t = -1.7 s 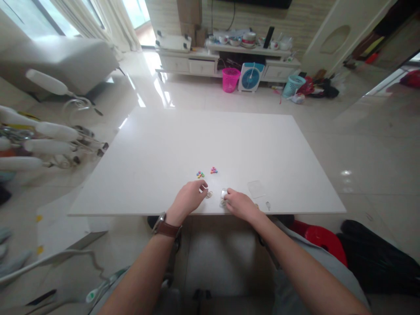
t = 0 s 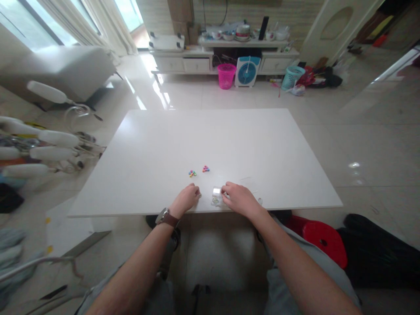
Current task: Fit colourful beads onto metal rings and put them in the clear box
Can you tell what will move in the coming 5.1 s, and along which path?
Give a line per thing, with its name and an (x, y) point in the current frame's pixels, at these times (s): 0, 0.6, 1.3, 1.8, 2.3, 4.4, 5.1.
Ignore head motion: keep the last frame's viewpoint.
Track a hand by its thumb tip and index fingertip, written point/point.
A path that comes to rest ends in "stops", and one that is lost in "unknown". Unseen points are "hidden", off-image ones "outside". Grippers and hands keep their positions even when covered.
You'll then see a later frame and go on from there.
small metal ring: (199, 193) (213, 190) (212, 189) (213, 188) (213, 189) hidden hidden
left hand: (198, 195)/(198, 197) (213, 190)/(211, 193) (216, 192)/(212, 193) (216, 190)/(213, 190) (215, 189)/(213, 191) (194, 189)/(197, 193) (194, 194)/(197, 193)
right hand: (223, 194)/(224, 196) (214, 193)/(214, 192) (214, 189)/(212, 191) (214, 188)/(212, 189) (215, 188)/(212, 189) (218, 197)/(217, 198) (218, 199)/(216, 199)

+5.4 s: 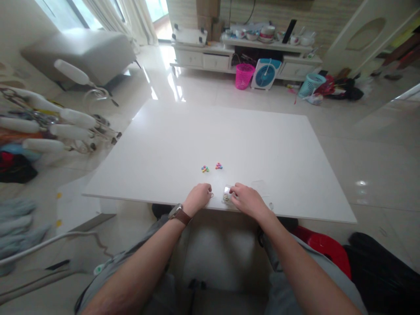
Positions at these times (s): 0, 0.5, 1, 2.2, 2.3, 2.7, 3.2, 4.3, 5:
clear plastic compartment box: (228, 196) (228, 196) (228, 196) (231, 197) (230, 197) (230, 198) (231, 198) (236, 201) (228, 196)
small metal ring: (211, 194) hidden hidden (226, 199) (226, 199) hidden hidden hidden hidden
left hand: (211, 195)/(211, 194) (210, 194)/(210, 196) (227, 195)/(227, 197) (223, 201)/(227, 199) (223, 201)/(227, 199) (221, 205)/(226, 200) (221, 203)/(226, 199) (234, 204)/(240, 189) (228, 202)/(235, 192)
right hand: (233, 196)/(231, 196) (240, 196)/(238, 196) (240, 197)/(237, 196) (240, 197)/(237, 197) (240, 197)/(238, 197) (239, 198)/(237, 197) (238, 205)/(235, 201) (245, 212)/(240, 208) (252, 217)/(248, 211)

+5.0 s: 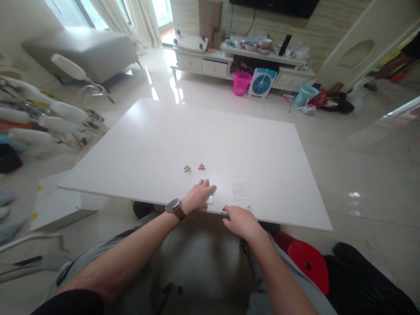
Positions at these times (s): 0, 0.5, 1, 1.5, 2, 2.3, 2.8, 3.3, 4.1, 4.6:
clear plastic compartment box: (209, 198) (199, 195) (196, 193) stops
left hand: (206, 203)/(214, 194) (199, 203)/(207, 185) (188, 174)/(194, 168) (193, 177)/(197, 178) (189, 178)/(192, 179) (184, 178)/(188, 178) (176, 183)/(181, 182) (178, 187)/(187, 179) (185, 184)/(188, 186) (180, 184)/(183, 186)
right hand: (225, 219)/(224, 214) (218, 223)/(217, 217) (212, 223)/(212, 218) (217, 222)/(218, 219) (214, 221)/(214, 217) (212, 221)/(212, 217) (209, 222)/(210, 216) (209, 221)/(209, 216) (210, 222)/(210, 217) (205, 221)/(206, 218)

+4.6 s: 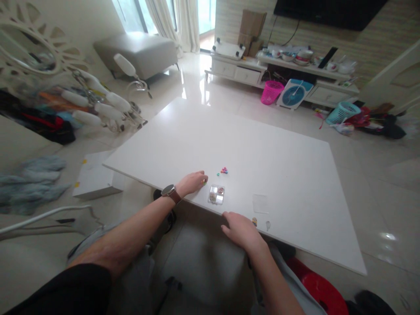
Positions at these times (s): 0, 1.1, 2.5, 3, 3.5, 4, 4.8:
lime green bead: hidden (208, 183) (227, 199) (223, 199) (220, 198) stops
blue bead: (199, 185) (199, 185) (199, 185) (199, 185) hidden hidden (218, 199)
left hand: (203, 183)/(205, 186) (206, 184)/(209, 186) (212, 198)/(219, 198) (203, 206)/(212, 205) (191, 189)/(197, 189) (197, 189)/(200, 190) (219, 203)/(219, 200)
right hand: (224, 226)/(224, 222) (225, 224)/(225, 220) (228, 199)/(226, 201) (221, 195)/(221, 197) (221, 195)/(219, 197) (228, 201)/(226, 201) (220, 202)/(215, 202)

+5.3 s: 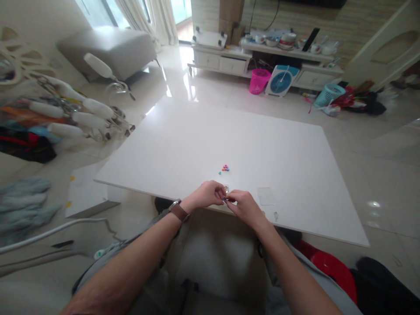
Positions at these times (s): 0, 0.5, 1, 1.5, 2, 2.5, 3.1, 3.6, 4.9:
pink bead: hidden hidden hidden hidden hidden (207, 189) (224, 192) (224, 191) hidden
orange-red bead: hidden hidden hidden hidden (205, 181) (207, 187) (225, 191) stops
left hand: (224, 204)/(227, 200) (217, 197)/(221, 194) (209, 191)/(215, 191) (203, 191)/(206, 191) (200, 185)/(208, 180) (205, 191)/(208, 192) (226, 198)/(224, 195) (226, 196)/(224, 191) (229, 191)/(225, 197)
right hand: (227, 202)/(222, 202) (228, 198)/(226, 200) (225, 198)/(224, 200) (226, 203)/(226, 200) (232, 203)/(230, 200) (238, 206)/(235, 203) (226, 195)/(224, 196) (226, 193)/(225, 196) (228, 193)/(223, 194)

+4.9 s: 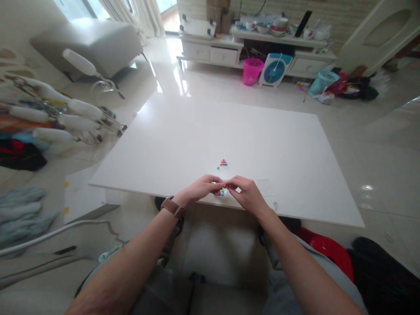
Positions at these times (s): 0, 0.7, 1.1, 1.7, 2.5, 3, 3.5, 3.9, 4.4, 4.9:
left hand: (228, 185)/(225, 191) (222, 187)/(222, 185) (219, 187)/(220, 184) (218, 190)/(218, 185) (226, 190)/(227, 186) (215, 187)/(220, 184) (204, 182)/(207, 181) (205, 183)/(213, 177) stops
right hand: (227, 187)/(223, 188) (228, 190)/(228, 193) (227, 189)/(227, 192) (227, 188)/(226, 189) (225, 190)/(222, 191) (227, 189)/(228, 194) (227, 191)/(227, 192) (235, 194)/(235, 194) (240, 194)/(240, 196) (240, 194)/(240, 196)

